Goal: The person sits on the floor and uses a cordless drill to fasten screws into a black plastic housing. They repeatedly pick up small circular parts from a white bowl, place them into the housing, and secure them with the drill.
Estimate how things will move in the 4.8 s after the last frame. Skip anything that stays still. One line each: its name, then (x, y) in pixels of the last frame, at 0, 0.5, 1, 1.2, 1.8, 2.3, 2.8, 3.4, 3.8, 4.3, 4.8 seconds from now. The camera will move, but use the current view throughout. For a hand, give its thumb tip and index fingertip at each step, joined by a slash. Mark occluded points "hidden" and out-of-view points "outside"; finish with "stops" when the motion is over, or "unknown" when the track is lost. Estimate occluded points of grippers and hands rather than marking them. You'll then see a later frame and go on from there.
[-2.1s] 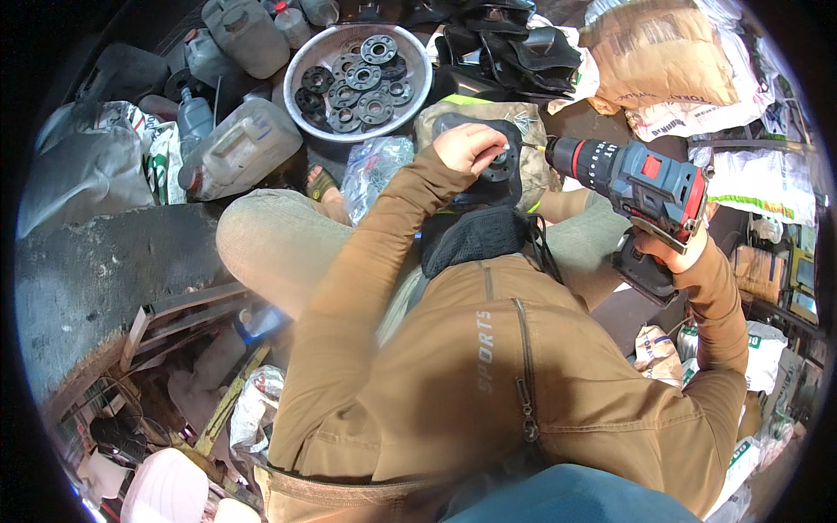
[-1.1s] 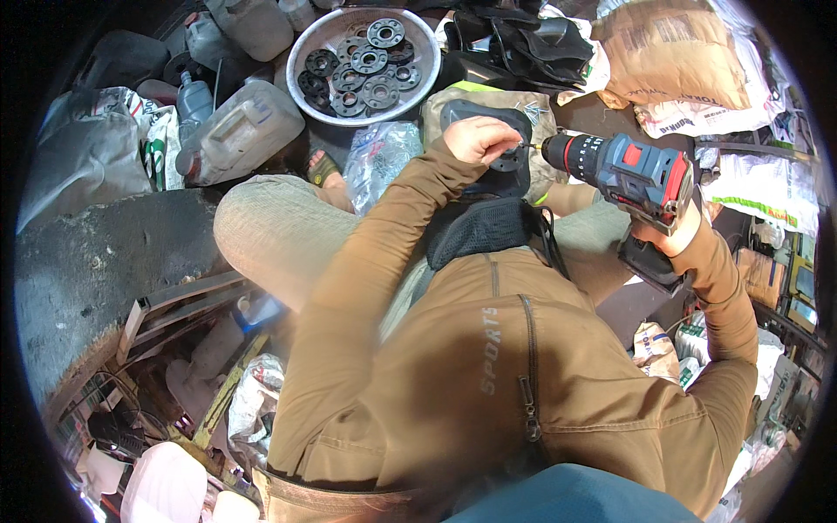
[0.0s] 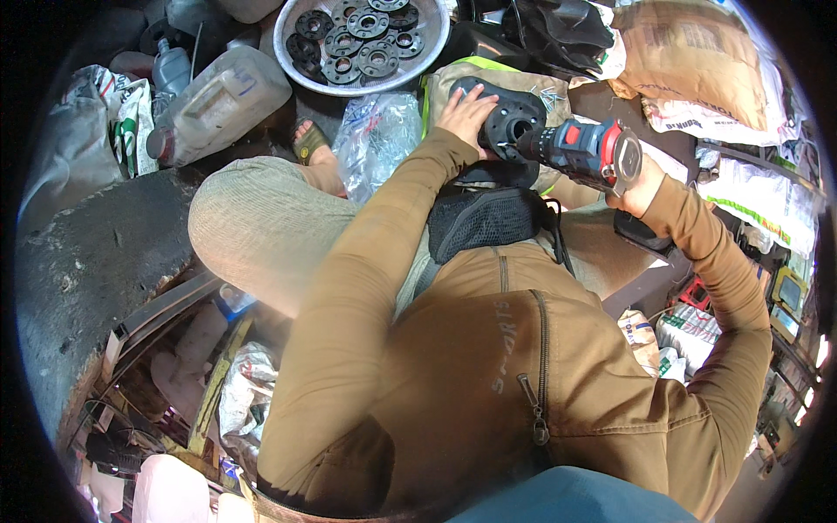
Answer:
blue and red cordless drill: (586, 152) (581, 155) (571, 160) (569, 150) (639, 246) (620, 236) (671, 255) (676, 249) (665, 233) (616, 177) (601, 171)
small silver screw: hidden hidden hidden hidden (505, 59) hidden hidden (573, 153) (560, 153) (536, 153) (530, 155)
left hand: (492, 154)/(498, 99) (494, 151)/(500, 102) (494, 151)/(502, 103) (493, 151)/(501, 102) (505, 85)/(499, 81) (506, 76)/(497, 67) (540, 133)/(538, 126) (557, 155)/(565, 146) (542, 154)/(558, 135) (492, 162)/(497, 93) (492, 151)/(499, 101)
right hand: (605, 197)/(591, 168) (605, 195)/(590, 177) (588, 189)/(586, 181) (585, 180)/(582, 173) (625, 282)/(621, 259) (610, 273)/(606, 252) (635, 286)/(649, 258) (641, 290)/(652, 253) (645, 271)/(645, 232) (624, 220)/(612, 195) (619, 203)/(608, 187)

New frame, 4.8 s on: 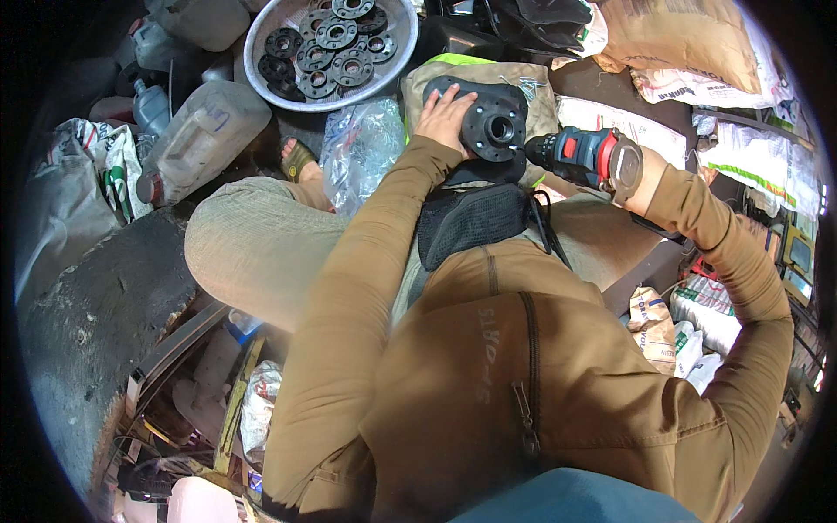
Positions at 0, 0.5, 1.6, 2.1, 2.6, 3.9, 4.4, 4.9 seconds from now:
blue and red cordless drill: (588, 158) (584, 159) (595, 265) (608, 279) stops
black square plastic housing with round flange: (485, 128) hidden (484, 76) (672, 142) (594, 196) hidden hidden hidden
black square plastic housing: hidden hidden hidden hidden hidden (520, 0) (471, 130) (478, 130)
right hand: (612, 189)/(599, 173) (603, 184)/(601, 178) (601, 308)/(598, 267) (691, 190)/(682, 173) (606, 206)/(598, 201) (567, 9)/outside (513, 157)/(508, 148) (515, 149)/(520, 144)

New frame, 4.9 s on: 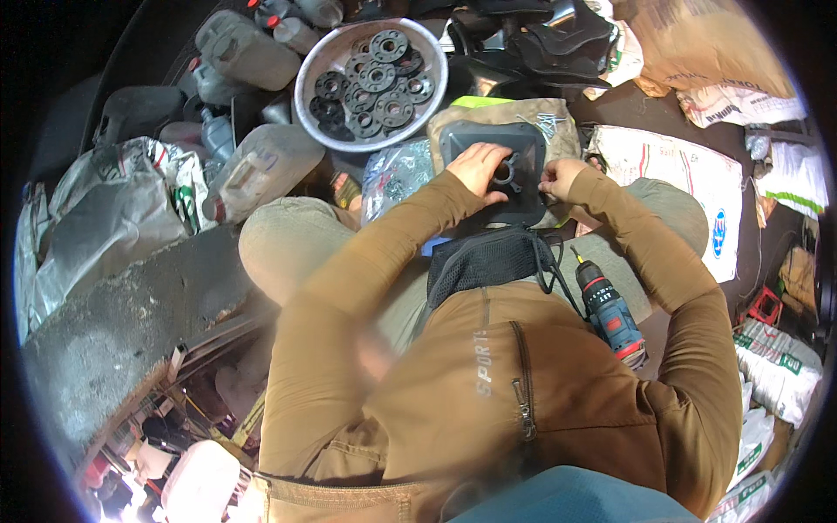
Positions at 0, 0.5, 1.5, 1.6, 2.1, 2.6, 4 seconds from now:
black round flange with holes: hidden hidden hidden hidden (510, 171) (501, 193) (505, 175)
left hand: (502, 191)/(507, 147) (387, 131)/(388, 126) (392, 122)/(382, 113) (384, 101)/(379, 94) (480, 170)/(471, 144) (473, 183)/(471, 176) (460, 144)/(457, 138)
right hand: (542, 188)/(549, 182) (551, 184)/(558, 176) (544, 167)/(546, 156) (548, 152)/(549, 142) (540, 153)/(528, 142) (525, 191)/(520, 174) (544, 134)/(538, 125)

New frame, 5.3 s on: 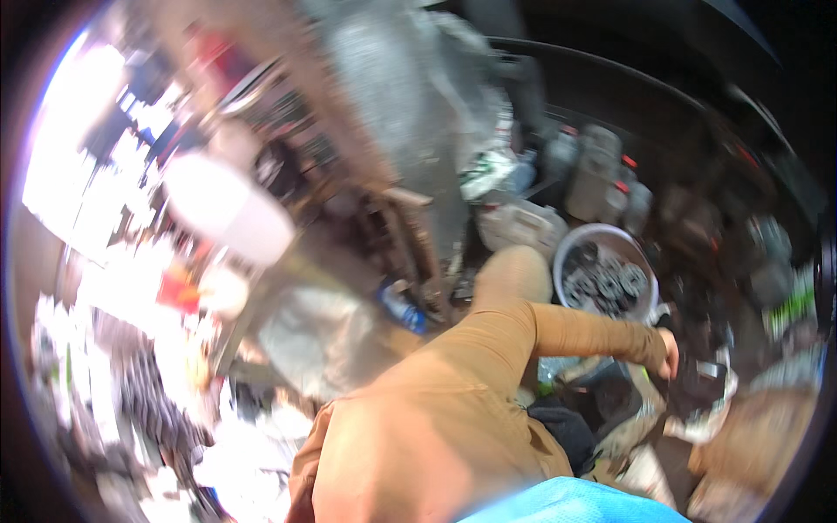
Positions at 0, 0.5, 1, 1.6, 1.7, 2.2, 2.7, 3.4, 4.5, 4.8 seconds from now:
blue and red cordless drill: hidden hidden (686, 465) (669, 482) (669, 480) (667, 468) (674, 433) (665, 418) (659, 461) (584, 517)
left hand: (663, 379)/(670, 377) (660, 358)/(670, 353) (649, 392)/(655, 388) (637, 398)/(647, 395) (637, 399)/(646, 394) (620, 408)/(650, 390) (589, 414)/(634, 381) (590, 414)/(632, 385) (588, 414)/(634, 378) (580, 408)/(619, 378)
right hand: (613, 467)/(641, 456) (640, 418)/(657, 405) (641, 494)/(655, 482) (620, 514)/(638, 483) (621, 514)/(639, 482) (631, 503)/(639, 488) (651, 474)/(656, 453) (658, 451)/(653, 440) (635, 500)/(647, 469) outside/(587, 520)

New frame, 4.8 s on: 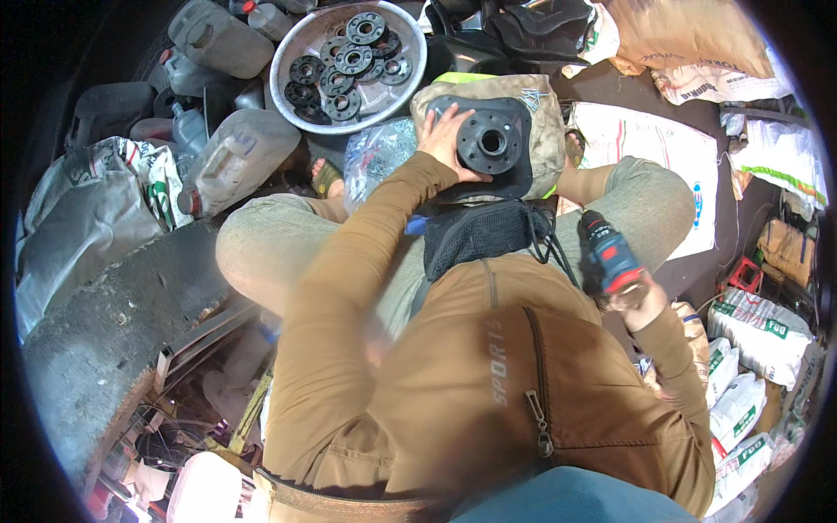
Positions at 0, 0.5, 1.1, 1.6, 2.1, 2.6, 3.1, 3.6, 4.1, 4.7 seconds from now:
blue and red cordless drill: (612, 261) (595, 271) (595, 271) (595, 271) (593, 275) (599, 269) (591, 262) (681, 264) (678, 209) (661, 189)
small silver screw: hidden hidden hidden hidden hidden hidden hidden (533, 105) (528, 141) (520, 139)
left hand: (481, 178)/(474, 114) (481, 166)/(474, 114) (479, 165)/(473, 117) (457, 160)/(476, 118) (518, 87)/(512, 84) (542, 79)/(545, 74) (591, 73)/(592, 65) (531, 120)/(531, 106) (515, 150)/(517, 138) (506, 145)/(506, 133)
right hand: (610, 294)/(617, 258) (494, 183)/(497, 106) (484, 178)/(482, 114) (619, 216)/(612, 189) (588, 301)/(613, 274) (586, 296)/(617, 262) (591, 290)/(612, 254) (657, 319)/(647, 287) (653, 269)/(650, 239) (652, 251)/(645, 220)

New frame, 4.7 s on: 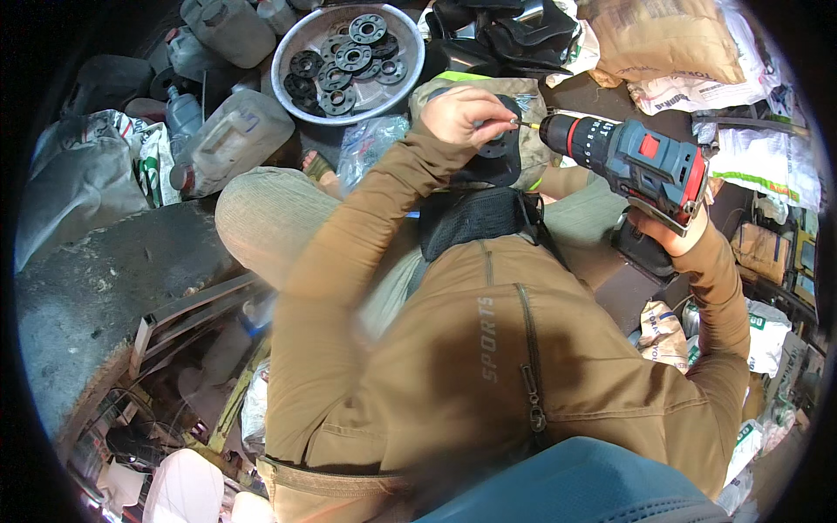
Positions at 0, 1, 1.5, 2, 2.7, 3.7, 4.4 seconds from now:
blue and red cordless drill: (643, 161) (538, 91) (536, 93) (540, 105) (613, 138) (614, 228) (655, 198)
left hand: (508, 127)/(509, 117) (448, 120)/(480, 111) (477, 156)/(477, 99) (486, 157)/(483, 116) (467, 158)/(475, 111) (521, 97)/(517, 90) (511, 131)/(519, 123)
right hand: (638, 217)/(631, 189) (572, 127)/(569, 118) (568, 122)/(547, 102) (561, 124)/(550, 111) (629, 181)/(617, 146) (613, 262)/(612, 246) (640, 248)/(638, 226)

